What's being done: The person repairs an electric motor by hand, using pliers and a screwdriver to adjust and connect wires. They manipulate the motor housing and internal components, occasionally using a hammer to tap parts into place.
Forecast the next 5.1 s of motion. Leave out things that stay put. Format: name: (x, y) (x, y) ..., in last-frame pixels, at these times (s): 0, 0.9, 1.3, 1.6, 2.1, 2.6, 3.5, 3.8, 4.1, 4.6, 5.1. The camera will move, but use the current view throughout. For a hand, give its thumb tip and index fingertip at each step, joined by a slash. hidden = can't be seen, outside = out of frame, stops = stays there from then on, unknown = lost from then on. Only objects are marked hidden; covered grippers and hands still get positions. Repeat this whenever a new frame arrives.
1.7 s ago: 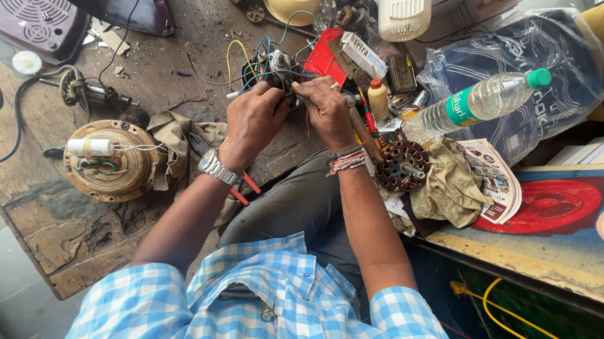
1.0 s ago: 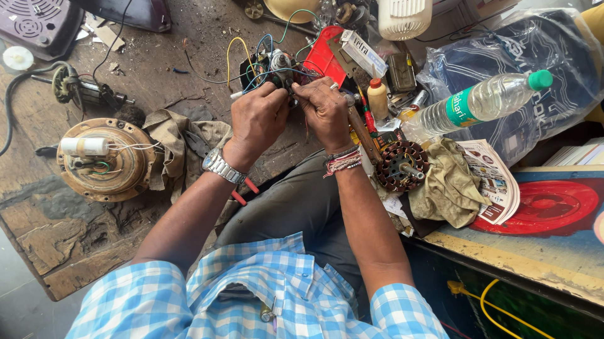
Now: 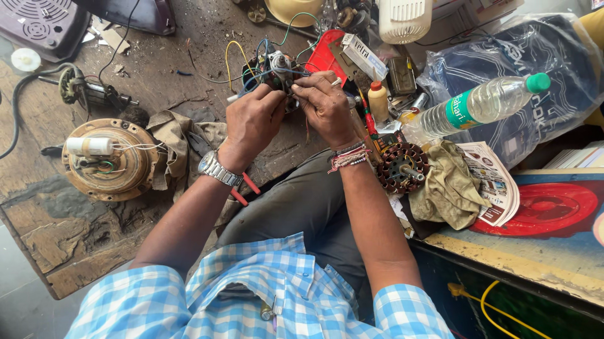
electric motor with coloured wires and maroon housing: (277, 74) (279, 74) (278, 65) (276, 63) (274, 61) (274, 61) (273, 63) (272, 61) (267, 54) (262, 49) (262, 52)
left hand: (285, 102)/(282, 100) (287, 96)/(282, 93) (276, 75)/(274, 72) (275, 73)/(273, 68) (273, 77)/(272, 74) (276, 79)/(277, 72) (273, 73)/(272, 65) (268, 69)/(268, 49) (257, 44)/(261, 32) (255, 38)/(252, 31) (253, 40)/(253, 34)
right hand: (295, 97)/(293, 88) (301, 92)/(302, 78) (293, 81)/(296, 60) (286, 75)/(282, 56) (287, 75)/(281, 59) (287, 74)/(282, 59) (283, 74)/(289, 52) (277, 85)/(287, 64) (263, 85)/(275, 54) (259, 78)/(270, 49) (261, 79)/(271, 51)

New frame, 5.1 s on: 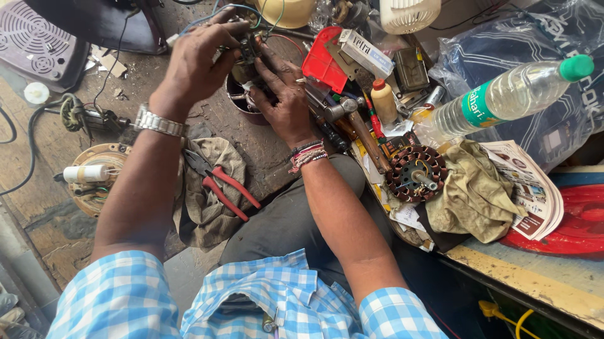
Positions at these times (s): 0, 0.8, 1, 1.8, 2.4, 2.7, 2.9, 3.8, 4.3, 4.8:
electric motor with coloured wires and maroon housing: (246, 62) (238, 65) (235, 67) (257, 75) (265, 75) (263, 76) (266, 76) (268, 80) stops
left hand: (236, 51)/(233, 45) (224, 66)/(232, 41) (215, 72)/(227, 50) (253, 93)/(250, 88) (264, 96)/(261, 87) (263, 91)/(260, 85) (266, 92)/(262, 83) (269, 98)/(264, 90) (264, 98)/(258, 92) (273, 94)/(267, 97)
right hand: (250, 90)/(257, 60) (244, 100)/(245, 70) (240, 103)/(239, 75) (270, 90)/(276, 75) (276, 81)/(279, 55) (274, 82)/(277, 58) (276, 82)/(279, 59) (283, 81)/(281, 57) (282, 84)/(281, 60) (280, 85)/(281, 61)

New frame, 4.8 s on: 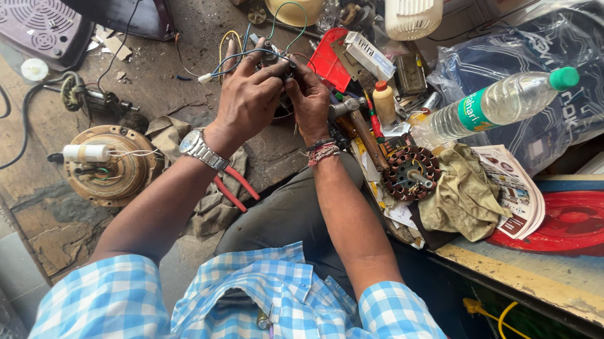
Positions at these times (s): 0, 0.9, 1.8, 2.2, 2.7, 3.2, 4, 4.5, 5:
electric motor with coloured wires and maroon housing: (277, 73) (269, 81) (260, 93) (262, 88) (269, 85) stops
grey-beige cloth rag: (212, 190) (212, 190) (212, 190) (212, 190) (212, 190) (212, 190) (177, 148) (191, 173) (203, 157)
left hand: (281, 87)/(275, 89) (242, 125)/(243, 116) (249, 117)/(234, 112) (253, 114)/(237, 101) (256, 138)/(240, 118) (208, 120)/(203, 120) (217, 157)/(213, 154) (195, 209)/(189, 204) (195, 190)/(196, 170)
right hand: (288, 79)/(290, 56) (315, 99)/(319, 97) (304, 99)/(304, 97) (299, 102)/(302, 93) (290, 105)/(298, 93) (305, 97)/(311, 87) stops

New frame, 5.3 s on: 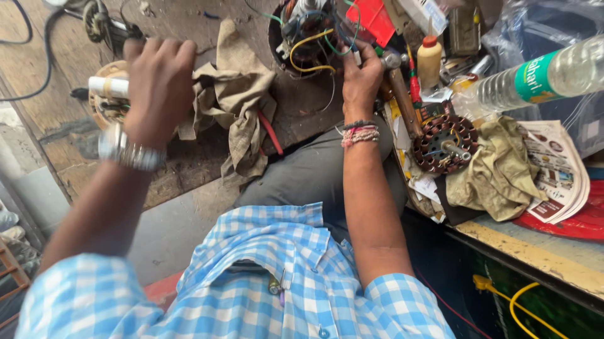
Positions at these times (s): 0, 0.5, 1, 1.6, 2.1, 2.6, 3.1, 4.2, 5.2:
electric motor with coloured wires and maroon housing: (305, 36) (305, 31) (306, 30) (306, 30) (306, 30) (306, 30) (306, 30) (312, 34) (320, 27)
small pink and blue matchbox: (215, 80) (262, 85) (304, 90) (324, 84) (398, 46) (390, 39) stops
left hand: (179, 72)/(185, 64) (182, 81)/(178, 73) (292, 99)/(301, 89) (300, 93)/(301, 92) (280, 128)/(284, 117) (281, 118)/(282, 113) (303, 102)/(306, 101) (312, 105)/(306, 102) (311, 47)/(306, 42)
right hand: (345, 48)/(345, 42) (338, 67)/(340, 62) (295, 118)/(311, 77) (313, 92)/(335, 69) (366, 80)/(419, 65) (346, 84)/(350, 73) (312, 100)/(311, 94) (339, 70)/(344, 67) (336, 44)/(339, 33)

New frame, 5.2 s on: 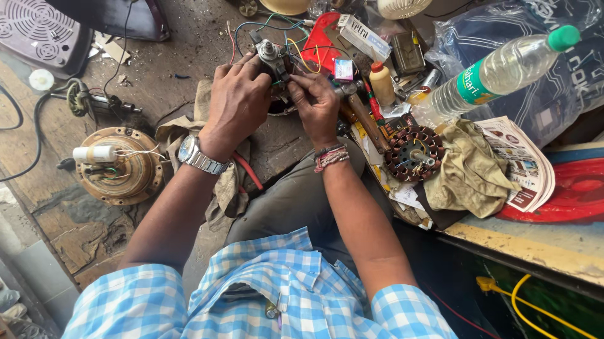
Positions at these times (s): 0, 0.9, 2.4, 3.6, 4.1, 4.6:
left hand: (270, 89)/(265, 86) (269, 92)/(264, 83) (264, 59)/(259, 54) (262, 57)/(259, 57) (264, 61)/(262, 59) (267, 64)/(265, 61)
right hand: (291, 83)/(293, 73) (287, 88)/(285, 76) (300, 102)/(304, 97) (335, 117)/(336, 112) (334, 122)/(337, 110) (372, 124)/(403, 108)

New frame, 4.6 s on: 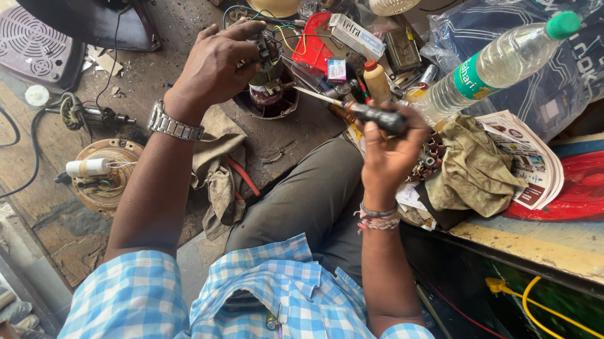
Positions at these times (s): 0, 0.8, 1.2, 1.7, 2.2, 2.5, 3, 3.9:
screwdriver with black and orange handle: (359, 111) (344, 94) (330, 113) (326, 107) (331, 115) (344, 134) hidden hidden
right hand: (367, 125)/(398, 107) (361, 111)/(394, 98) (336, 127)/(349, 111) (326, 125)/(332, 98) (331, 128)/(339, 108) (342, 144)/(351, 125) (306, 121)/(309, 106) (316, 126)/(324, 104)

